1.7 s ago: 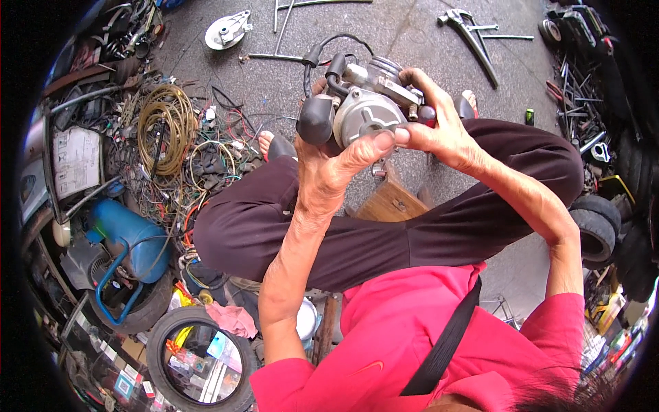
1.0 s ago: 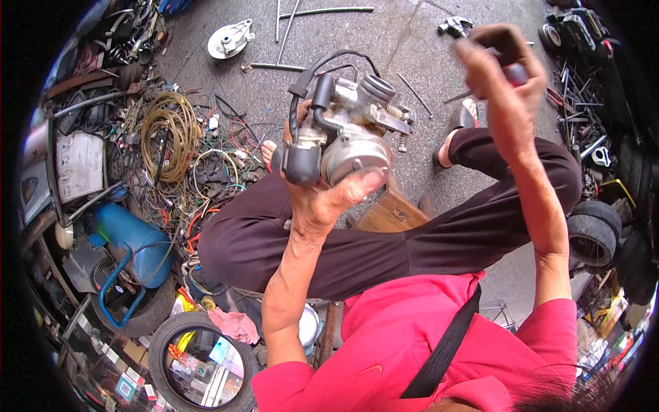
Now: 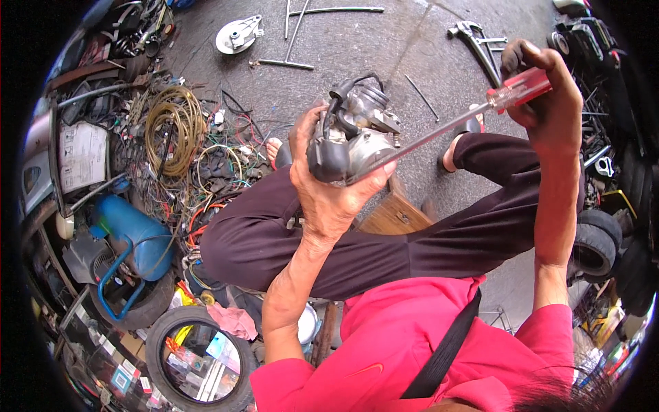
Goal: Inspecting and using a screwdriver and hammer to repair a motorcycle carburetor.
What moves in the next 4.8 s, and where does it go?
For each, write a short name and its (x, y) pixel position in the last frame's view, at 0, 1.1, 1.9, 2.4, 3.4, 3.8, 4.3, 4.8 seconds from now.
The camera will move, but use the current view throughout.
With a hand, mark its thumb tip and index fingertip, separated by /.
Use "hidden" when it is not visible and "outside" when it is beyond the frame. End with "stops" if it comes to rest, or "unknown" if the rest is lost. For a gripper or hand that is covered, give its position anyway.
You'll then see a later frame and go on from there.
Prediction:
silver motorcycle carburetor: (355, 136) (400, 188) (361, 144) (357, 139) (357, 140) (331, 137) (334, 128) (377, 149)
long red-handled screwdriver: (463, 118) (379, 134) (525, 83) (502, 136) (491, 140) (467, 141) (436, 130) (423, 164)
left hand: (390, 166)/(328, 114) (415, 206)/(402, 163) (379, 165)/(353, 139) (377, 155)/(358, 133) (380, 160)/(355, 135) (357, 152)/(312, 128) (359, 146)/(316, 117) (388, 166)/(363, 137)
right hand: (535, 47)/(515, 67) (415, 180)/(385, 152) (595, 94)/(575, 81) (619, 165)/(590, 150) (617, 169)/(577, 164) (508, 151)/(515, 127) (467, 134)/(468, 131) (429, 166)/(443, 177)

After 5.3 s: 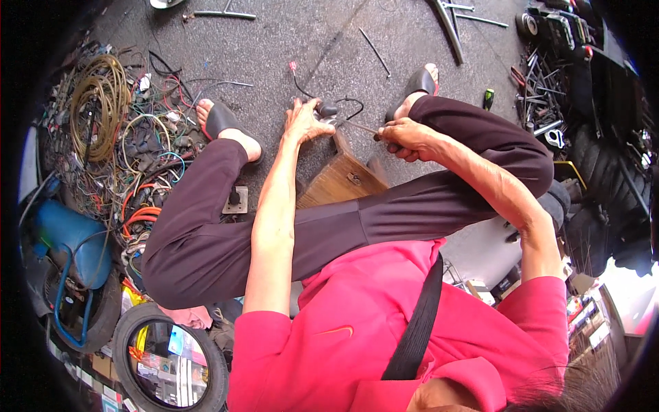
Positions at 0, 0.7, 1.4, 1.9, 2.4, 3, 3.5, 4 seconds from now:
right hand: (379, 132)/(382, 139) (382, 155)/(379, 135) (372, 138)/(368, 140) (379, 158)/(376, 140) (376, 134)/(373, 138) (370, 146)/(364, 143) (373, 144)/(376, 142) (375, 141)/(371, 141)

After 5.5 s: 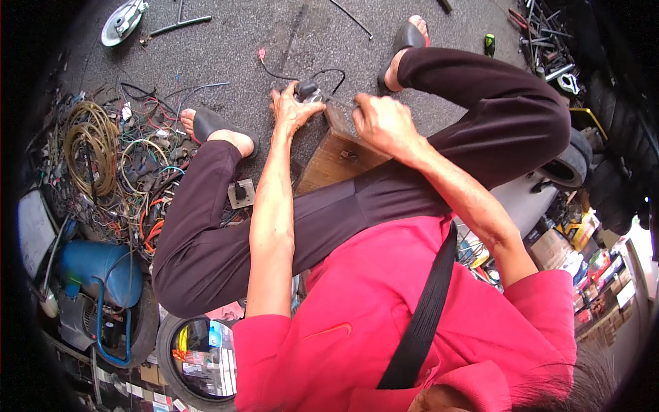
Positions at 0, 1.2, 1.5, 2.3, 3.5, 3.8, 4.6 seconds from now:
silver motorcycle carburetor: (308, 94) (310, 76) (313, 75) (321, 68) (326, 67) stops
long red-handled screwdriver: (350, 106) (341, 41) (338, 40) (325, 58) (301, 50) (294, 48) (307, 15)
metal claw hammer: (444, 5) (444, 5) (444, 5) (444, 5) (444, 5) outside outside
left hand: (324, 109)/(297, 81) (323, 78)/(291, 75) (320, 76)/(304, 71) (322, 65)/(320, 60) (325, 18)/(320, 15) (315, 25)/(310, 32) (340, 7)/(328, 7)
right hand: (359, 112)/(365, 111) (348, 24)/(355, 16) (348, 16)/(360, 9) (318, 40)/(332, 26) outside outside outside

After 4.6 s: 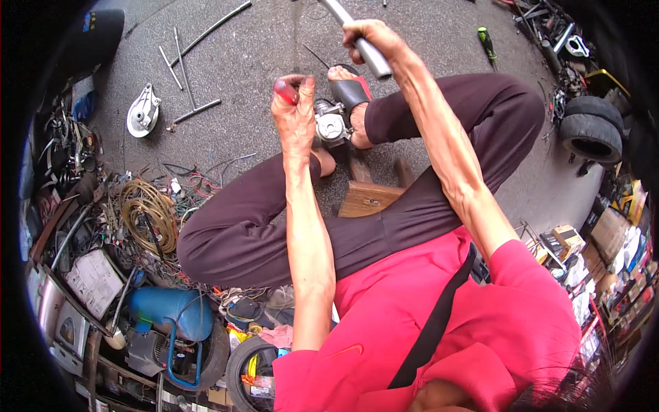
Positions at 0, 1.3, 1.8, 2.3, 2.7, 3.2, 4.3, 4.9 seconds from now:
long red-handled screwdriver: (288, 96) (290, 82) (298, 84) (286, 87) (291, 86) (296, 93) (313, 88) (310, 91)
metal claw hammer: (348, 26) (382, 72) (353, 88) (382, 117) (369, 127) (322, 91) (369, 94) (423, 25)
left hand: (311, 79)/(304, 80) (311, 72)/(309, 85) (320, 75)/(314, 88) (310, 81)/(306, 87) (314, 87)/(312, 84) (315, 79)/(314, 95) (330, 74)/(322, 89) (325, 77)/(318, 95)
right hand: (339, 29)/(339, 34) (372, 101)/(386, 73) (342, 101)/(342, 55) (367, 123)/(369, 99) (298, 70)/(316, 68) (295, 91)/(319, 83) (369, 127)/(377, 102) (373, 92)/(375, 42)

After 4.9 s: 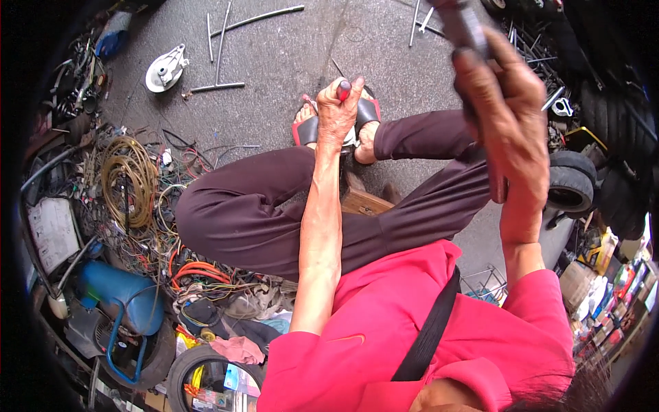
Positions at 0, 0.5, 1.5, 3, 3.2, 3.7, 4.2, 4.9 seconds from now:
silver motorcycle carburetor: (350, 138) (350, 138) (350, 138) (350, 138) (340, 132) (338, 132) (360, 138) (316, 139)
long red-handled screwdriver: (344, 92) (343, 96) (320, 94) (440, 96) (408, 77) (393, 101) (396, 97) (395, 148)
metal claw hammer: (472, 51) (416, 76) (409, 67) (425, 75) stops
left hand: (362, 84)/(349, 98) (361, 87)/(348, 100) (334, 79)/(329, 94) (334, 140)/(320, 146) (343, 132)/(317, 150) (342, 130)/(323, 129) (347, 145)/(332, 109) (320, 140)/(286, 121)
right hand: (453, 69)/(450, 49) (413, 105)/(417, 87) (401, 78)/(409, 87) (459, 102)/(455, 95) (440, 93)/(435, 89) (415, 129)/(394, 115) (385, 113)/(383, 116) (412, 168)/(410, 149)

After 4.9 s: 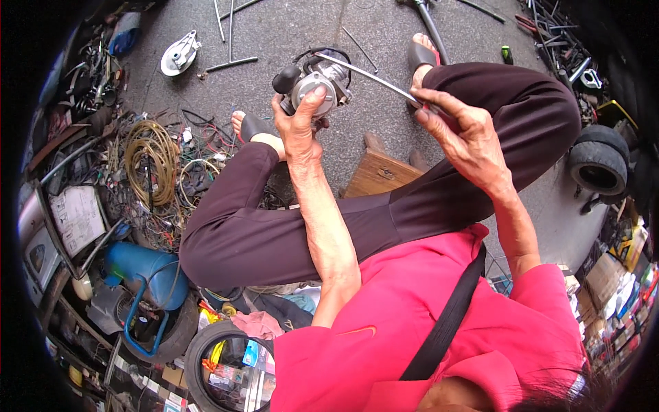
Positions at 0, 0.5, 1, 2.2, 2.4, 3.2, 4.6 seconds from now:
silver motorcycle carburetor: (313, 88) (316, 85) (314, 87) (347, 126) stops
long red-handled screwdriver: (402, 93) (407, 116) (412, 122) (388, 132) (392, 137) (391, 130) (399, 143)
left hand: (323, 93)/(293, 82) (331, 94)/(290, 82) (338, 94)/(288, 77) (362, 143)/(331, 116) stops
right hand: (422, 113)/(419, 94) (425, 135)/(423, 117) (425, 136)/(422, 124) (398, 132)/(403, 131) (396, 142)/(398, 144) (399, 136)/(397, 131) (404, 144)/(397, 143)

